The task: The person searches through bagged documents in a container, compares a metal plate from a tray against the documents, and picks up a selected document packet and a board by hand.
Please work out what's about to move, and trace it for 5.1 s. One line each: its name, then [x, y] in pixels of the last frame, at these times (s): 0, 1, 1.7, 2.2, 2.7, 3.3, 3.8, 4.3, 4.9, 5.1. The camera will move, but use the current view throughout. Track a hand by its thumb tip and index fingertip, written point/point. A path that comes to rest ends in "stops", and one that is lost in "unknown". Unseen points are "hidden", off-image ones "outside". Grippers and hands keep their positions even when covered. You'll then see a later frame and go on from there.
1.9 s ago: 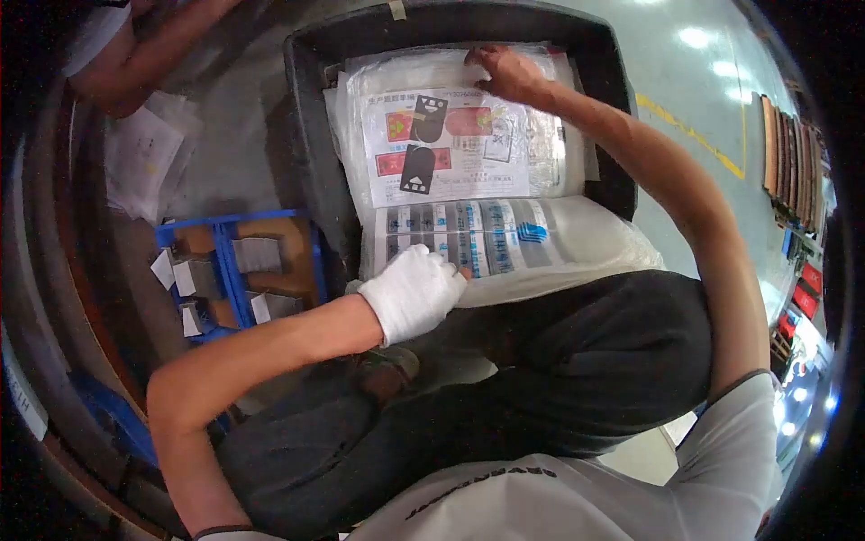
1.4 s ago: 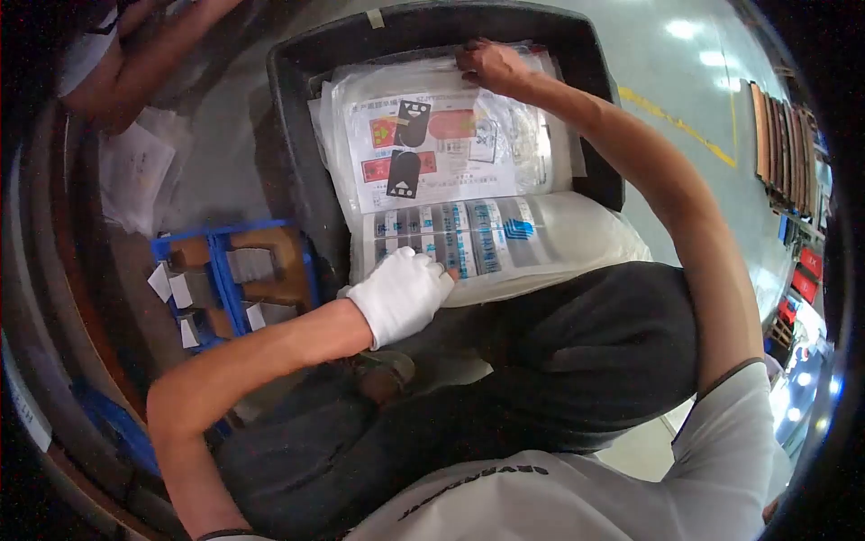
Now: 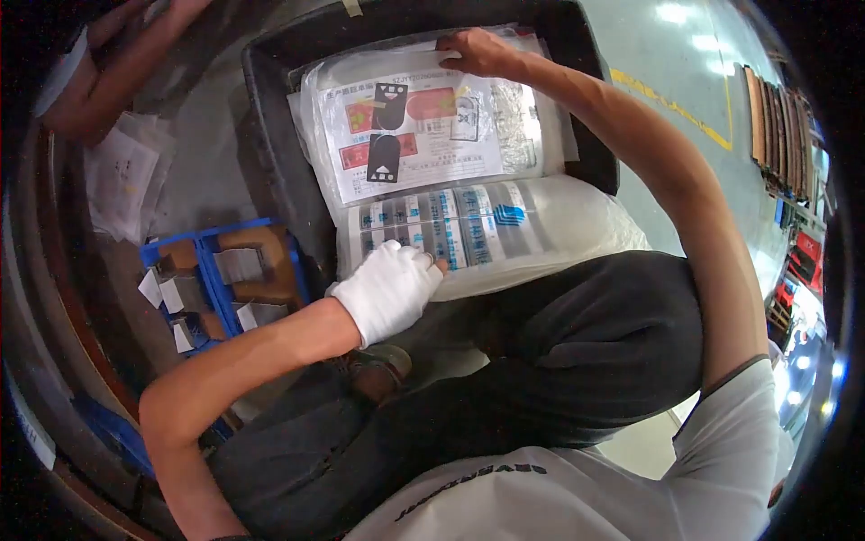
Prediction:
right hand: [443, 63]/[434, 49] [454, 128]/[469, 126] stops

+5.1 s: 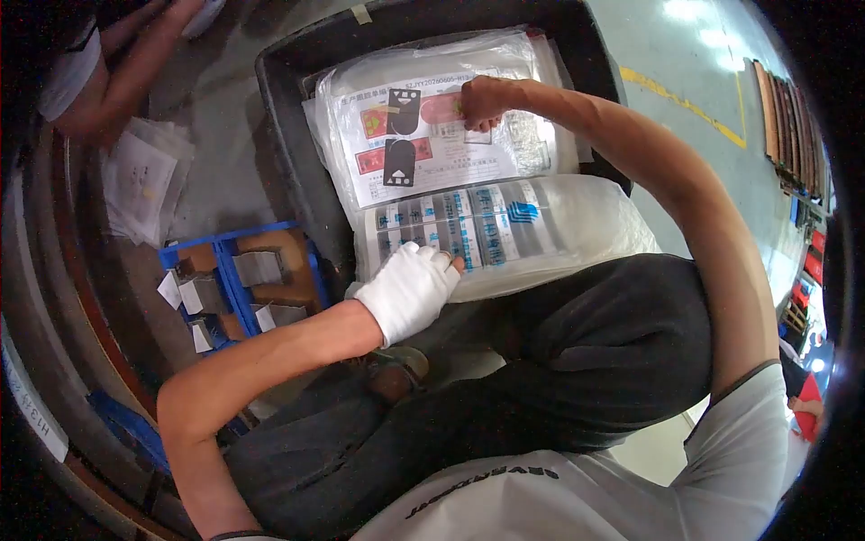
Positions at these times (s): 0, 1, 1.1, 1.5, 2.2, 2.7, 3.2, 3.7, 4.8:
right hand: [472, 127]/[482, 129] [471, 129]/[481, 127] [472, 129]/[482, 126] [469, 129]/[482, 124] [470, 132]/[478, 129] [469, 132]/[478, 129] [453, 98]/[460, 90] [451, 73]/[438, 46] [462, 59]/[457, 52]

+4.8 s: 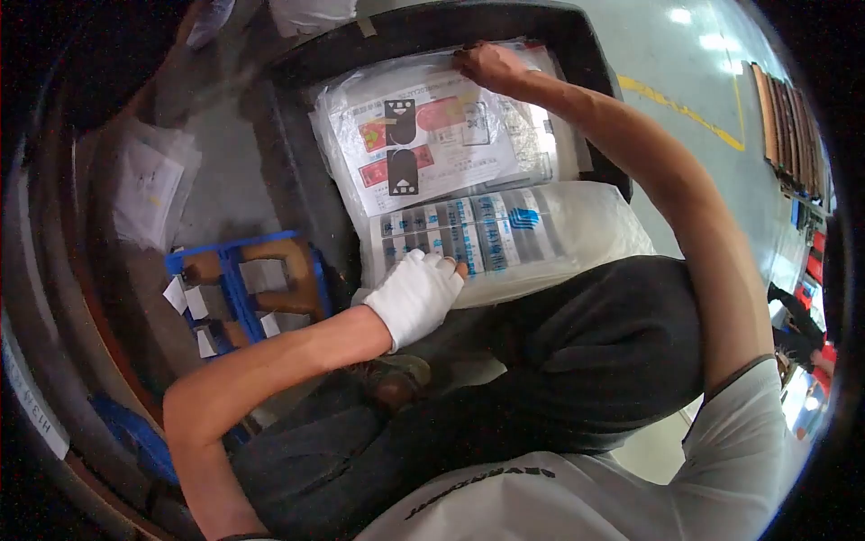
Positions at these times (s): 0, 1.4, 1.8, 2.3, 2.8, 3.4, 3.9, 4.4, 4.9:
right hand: [464, 71]/[459, 65] [446, 76]/[452, 65] [445, 103]/[448, 90] [447, 106]/[451, 94] stops

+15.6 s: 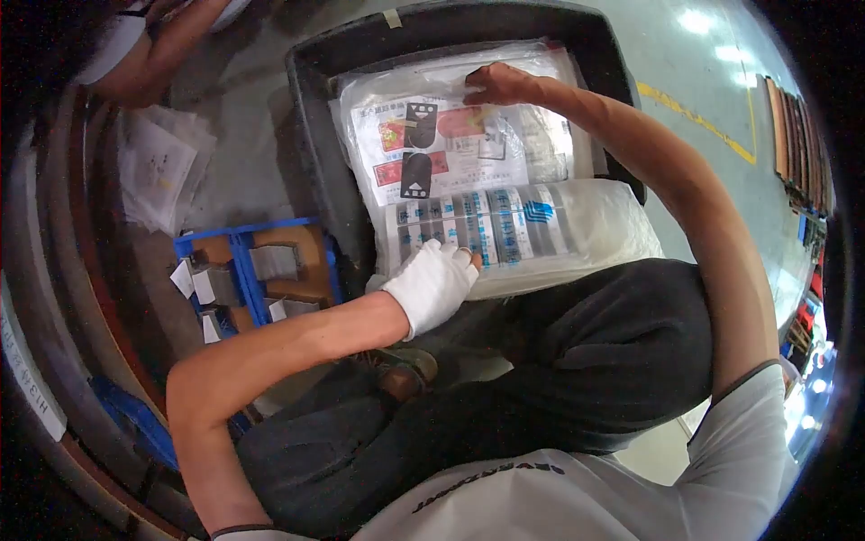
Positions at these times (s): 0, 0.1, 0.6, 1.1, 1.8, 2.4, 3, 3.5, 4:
bagged document with red and black samples: [453, 138] [454, 138] [433, 105] [283, 204] [264, 277] stops
bagged film sheet with dark outlines: hidden hidden hidden [462, 127] [475, 127] [491, 117] [610, 97] [666, 96] [666, 96]
stack of bagged sheets with blue print: [507, 234] [507, 234] [500, 236] [512, 239] [506, 234] [508, 230] [529, 221] [533, 221] [528, 225]
right hand: [466, 100]/[475, 89] [468, 101]/[475, 89] [470, 57]/[462, 59] [283, 152]/[291, 133] [489, 63]/[492, 55] [534, 65]/[533, 60] [780, 95]/[778, 84] [616, 98]/[615, 67] [520, 94]/[512, 63]

